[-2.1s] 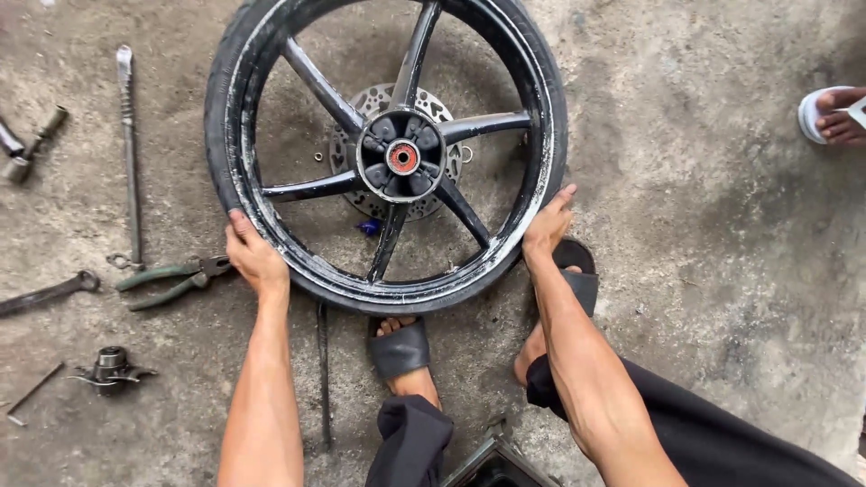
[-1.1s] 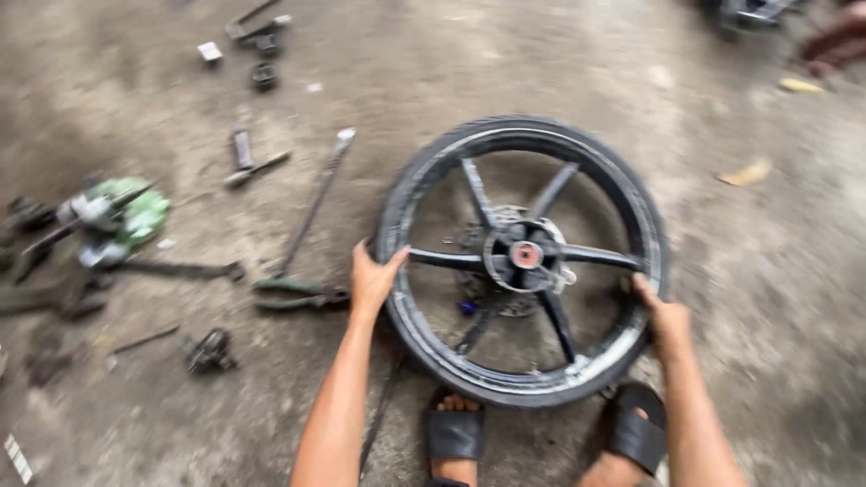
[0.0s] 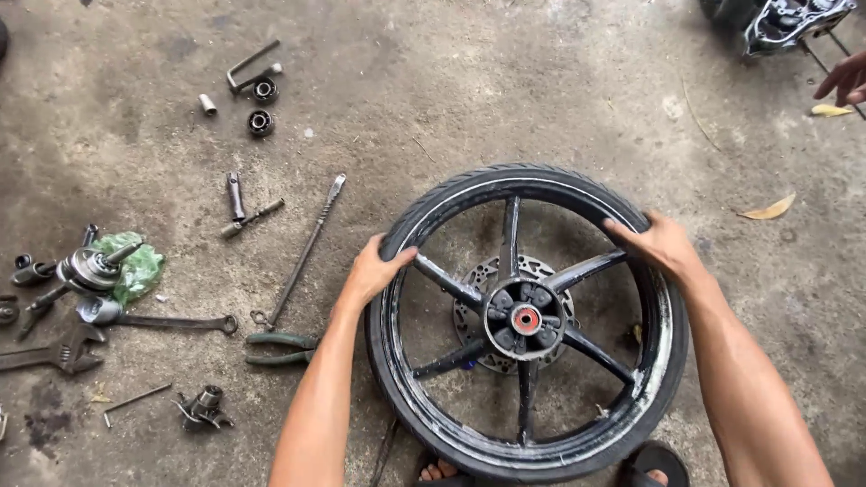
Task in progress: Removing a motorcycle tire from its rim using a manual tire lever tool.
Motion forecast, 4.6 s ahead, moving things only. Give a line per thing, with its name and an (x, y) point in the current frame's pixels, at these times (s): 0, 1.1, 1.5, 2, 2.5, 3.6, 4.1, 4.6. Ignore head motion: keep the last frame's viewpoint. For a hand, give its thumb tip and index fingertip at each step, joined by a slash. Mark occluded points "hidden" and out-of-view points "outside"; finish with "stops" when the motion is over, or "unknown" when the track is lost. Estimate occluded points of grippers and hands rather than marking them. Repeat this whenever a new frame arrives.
black motorcycle wheel with tire: (525, 322) (506, 315) (521, 308) (519, 301) (508, 308) (515, 291) (511, 277) (529, 266)
dark steel tire lever: (383, 457) (383, 457) (383, 457) (383, 457) (383, 457) (383, 457) outside outside
left hand: (416, 248)/(386, 237) (403, 352)/(357, 341) (423, 249)/(390, 253) (419, 252)/(384, 266) (382, 282)/(355, 280) (374, 441)/(343, 432) unknown
right hand: (604, 228)/(629, 236) (622, 285)/(656, 266) (623, 268)/(647, 292) (621, 253)/(645, 273) (621, 294)/(640, 310) (608, 333)/(632, 316) (454, 430)/(456, 380) (486, 433)/(505, 379)

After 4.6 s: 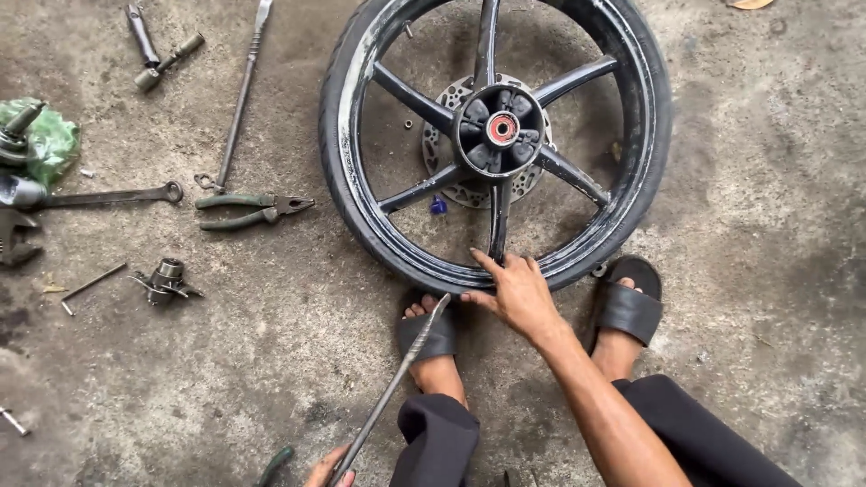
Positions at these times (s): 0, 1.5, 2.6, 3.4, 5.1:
black motorcycle wheel with tire: (497, 124) (488, 142) (486, 137) (478, 134) (506, 127)
left hand: (352, 473)/(344, 451) (353, 456)/(356, 439) (341, 465)/(356, 435) (343, 452)/(357, 422) (245, 184)/(230, 172)
right hand: (462, 301)/(478, 250) (441, 309)/(455, 274) stops

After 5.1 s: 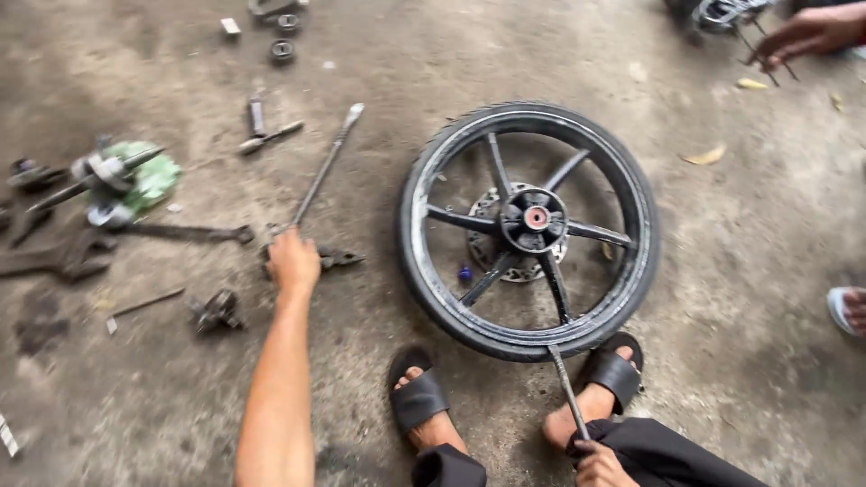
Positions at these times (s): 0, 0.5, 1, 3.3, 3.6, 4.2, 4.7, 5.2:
black motorcycle wheel with tire: (530, 230) (521, 255) (528, 243) (563, 245) (535, 260) (522, 253) (518, 261) (511, 261)
dark steel tire lever: hidden hidden (535, 440) hidden (320, 449) (399, 402) (384, 422) (374, 445)
left hand: (309, 243)/(296, 232) (431, 323)/(399, 314) (544, 417)/(545, 418) unknown

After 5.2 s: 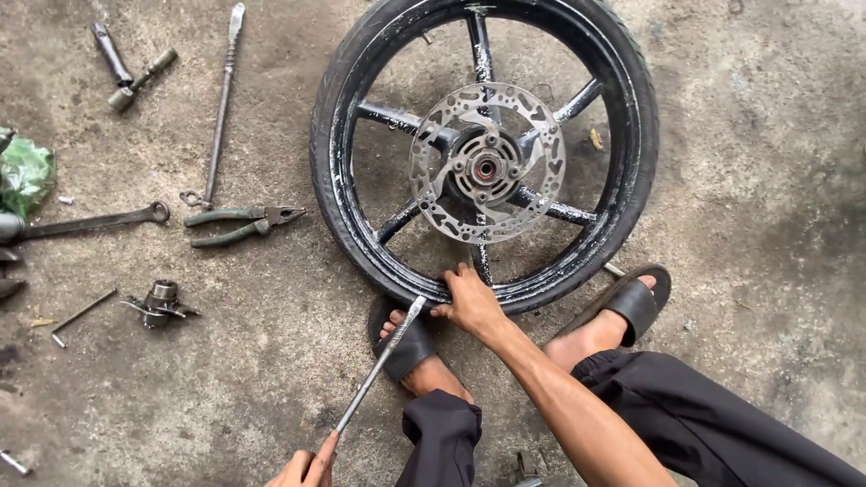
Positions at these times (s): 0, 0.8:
dark steel tire lever: (368, 381) (387, 383)
left hand: (324, 453)/(332, 432) (385, 448)/(389, 435)

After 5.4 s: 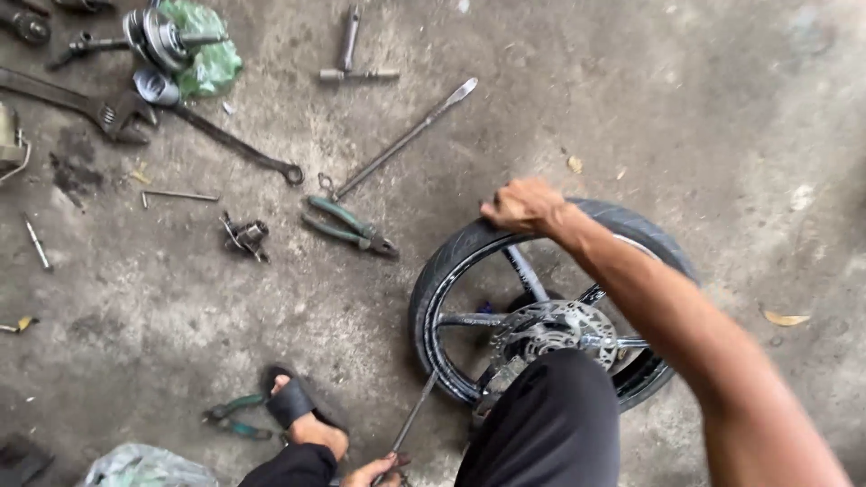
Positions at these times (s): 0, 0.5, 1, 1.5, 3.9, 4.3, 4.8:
black motorcycle wheel with tire: (555, 311) (543, 307) (554, 328) (542, 328) (561, 268) (555, 260) (641, 267)
dark steel tire lever: (407, 427) (403, 423) (388, 447) (428, 435) hidden (471, 398) (547, 429)
left hand: (388, 459)/(405, 461) (394, 448)/(410, 453) (370, 478)/(390, 479) (441, 441)/(448, 447) unknown
right hand: (489, 206)/(520, 217) (472, 202)/(502, 220) (467, 229)/(498, 243) (464, 229)/(492, 244) (716, 338)/(685, 330) (689, 369)/(678, 354) (722, 435)/(719, 424)

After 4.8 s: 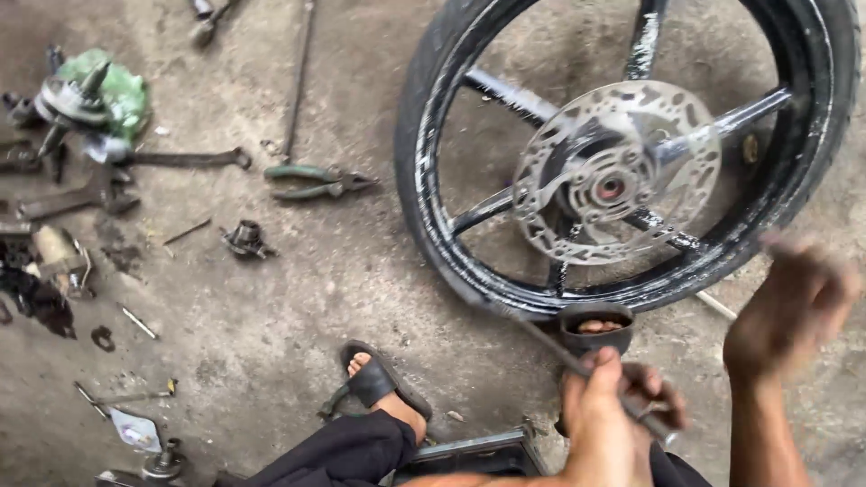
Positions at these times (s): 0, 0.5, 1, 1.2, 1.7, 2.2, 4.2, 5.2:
black motorcycle wheel with tire: (625, 129) (582, 203) (580, 177) (577, 201) (586, 189) (588, 170) stops
dark steel tire lever: (575, 363) (562, 327) (613, 286) (588, 280) (612, 268) (637, 244) (646, 244) (632, 230)
steel tire lever with shiny flat tip: (299, 74) (299, 74) (299, 74) (299, 74) (299, 74) (299, 74) outside (374, 352)
left hand: (606, 357)/(607, 351) (619, 296)/(663, 338) (541, 297)/(538, 276) (536, 303)/(523, 302) (572, 316)/(557, 320) (328, 168)/(305, 162) (423, 62)/(474, 39) (277, 423)/(296, 403)
right hand: (819, 283)/(802, 271) (717, 262)/(694, 258) (796, 187)/(825, 187) (739, 186)/(750, 190) (697, 162)/(668, 195) (733, 120)/(699, 158) (703, 102)/(684, 140) (729, 86)/(698, 114)

